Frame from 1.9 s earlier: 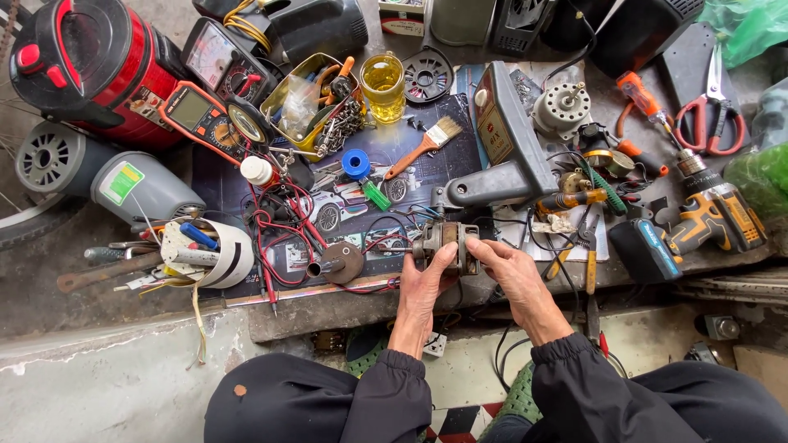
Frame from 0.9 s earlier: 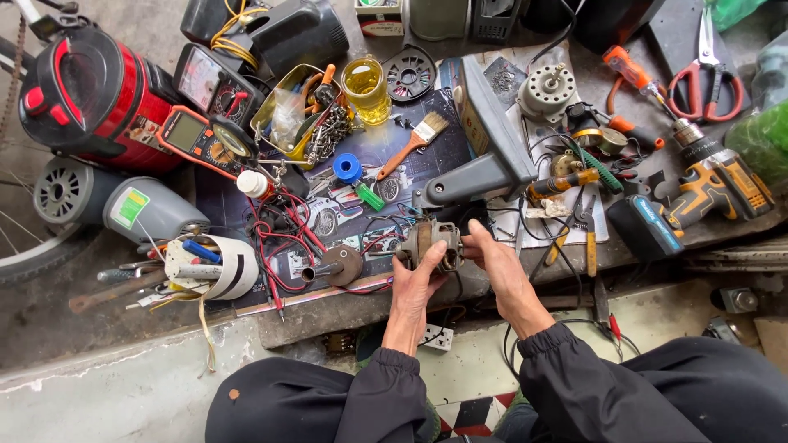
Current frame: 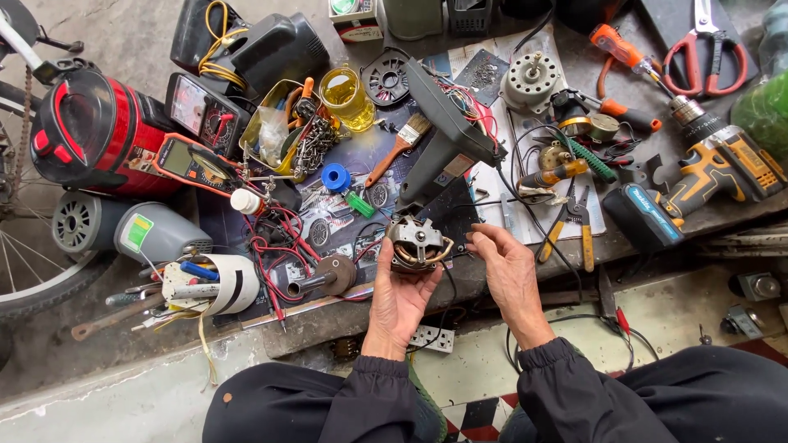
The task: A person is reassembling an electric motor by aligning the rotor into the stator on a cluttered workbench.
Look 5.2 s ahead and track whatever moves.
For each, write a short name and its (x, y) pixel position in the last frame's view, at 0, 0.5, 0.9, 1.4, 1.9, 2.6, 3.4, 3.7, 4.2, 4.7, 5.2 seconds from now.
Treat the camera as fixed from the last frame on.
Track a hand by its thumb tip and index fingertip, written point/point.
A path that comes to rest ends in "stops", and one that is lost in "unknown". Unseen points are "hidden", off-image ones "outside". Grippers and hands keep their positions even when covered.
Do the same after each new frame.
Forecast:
grey plastic fan stand with base and wiring: (453, 133) (441, 129) (447, 127) (444, 126) (444, 123) (468, 132) (463, 132) (447, 130) (430, 122) (426, 124) (422, 136)
left hand: (383, 237)/(413, 248) (377, 237)/(410, 248) (391, 231)/(412, 240) (387, 237)/(415, 243) (385, 235)/(416, 243) (430, 252)/(409, 261) (426, 247)/(402, 259) (402, 236)/(410, 242) (373, 231)/(416, 244) (367, 235)/(415, 247) (367, 235)/(417, 246)
right hand: (476, 236)/(471, 224) (485, 237)/(483, 227) (488, 194)/(485, 193) (480, 199)/(489, 193) (484, 198)/(487, 202) (431, 219)/(439, 218) (421, 217)/(419, 218) (465, 214)/(461, 208) (495, 246)/(495, 241) (486, 229)/(490, 230) (439, 256)/(437, 250)

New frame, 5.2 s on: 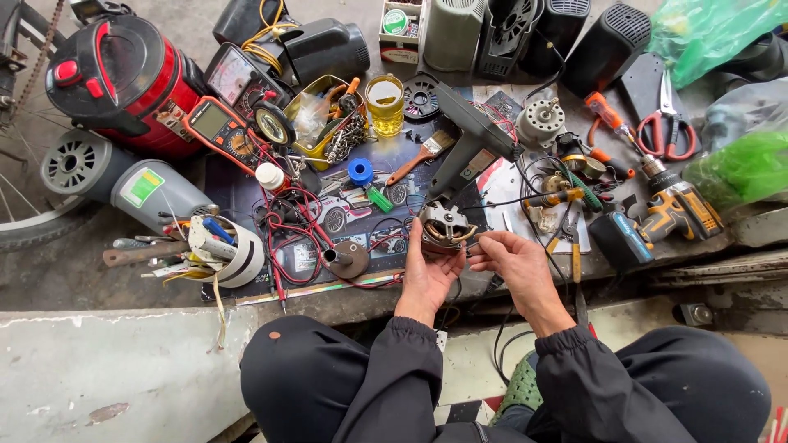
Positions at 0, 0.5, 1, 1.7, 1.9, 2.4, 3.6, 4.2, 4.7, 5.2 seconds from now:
right hand: (482, 239)/(475, 237) (488, 242)/(486, 239) (481, 250)/(477, 241) (472, 241)/(469, 238) (470, 239)/(468, 238) (472, 244)/(469, 241) (472, 242)/(472, 236) (469, 275)/(468, 242) (494, 270)/(502, 242) (515, 246)/(516, 235)

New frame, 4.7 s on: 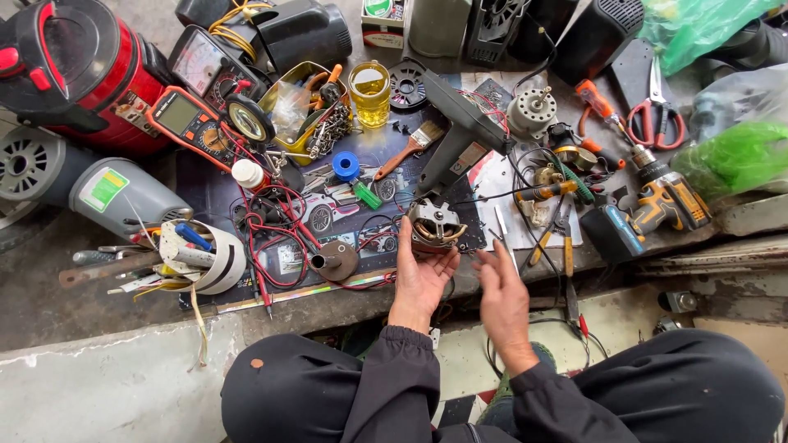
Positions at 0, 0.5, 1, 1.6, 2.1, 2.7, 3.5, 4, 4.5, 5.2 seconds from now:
metal electric fan motor: (433, 229) (430, 230) (436, 229) (440, 224) (434, 220) (429, 222) (435, 222) (433, 222) (429, 225) (417, 223)
left hand: (400, 217)/(435, 241) (395, 218)/(434, 242) (403, 217)/(439, 242) (408, 212)/(444, 239) (412, 210)/(442, 226) (409, 212)/(438, 227) (411, 212)/(446, 230) (409, 214)/(443, 231) (400, 214)/(436, 236) (388, 213)/(428, 236)
right hand: (489, 271)/(496, 241) (507, 241)/(508, 231) (500, 231)/(503, 232) (495, 193)/(489, 188) (468, 193)/(460, 188) (471, 192)/(462, 191) (485, 196)/(472, 193) (517, 219)/(508, 215) (490, 243)/(485, 238) (505, 210)/(502, 193)

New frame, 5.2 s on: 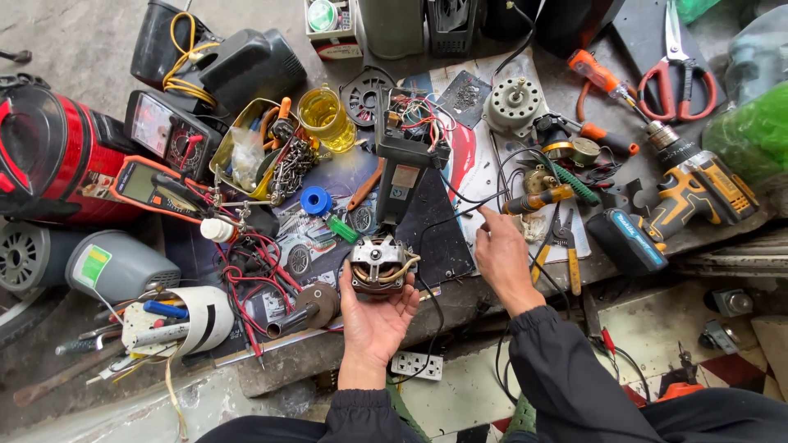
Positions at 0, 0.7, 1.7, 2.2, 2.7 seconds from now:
right hand: (482, 233)/(478, 212) (522, 283)/(521, 267) (516, 227)/(526, 228) (544, 226)/(552, 241) (486, 252)/(488, 267)

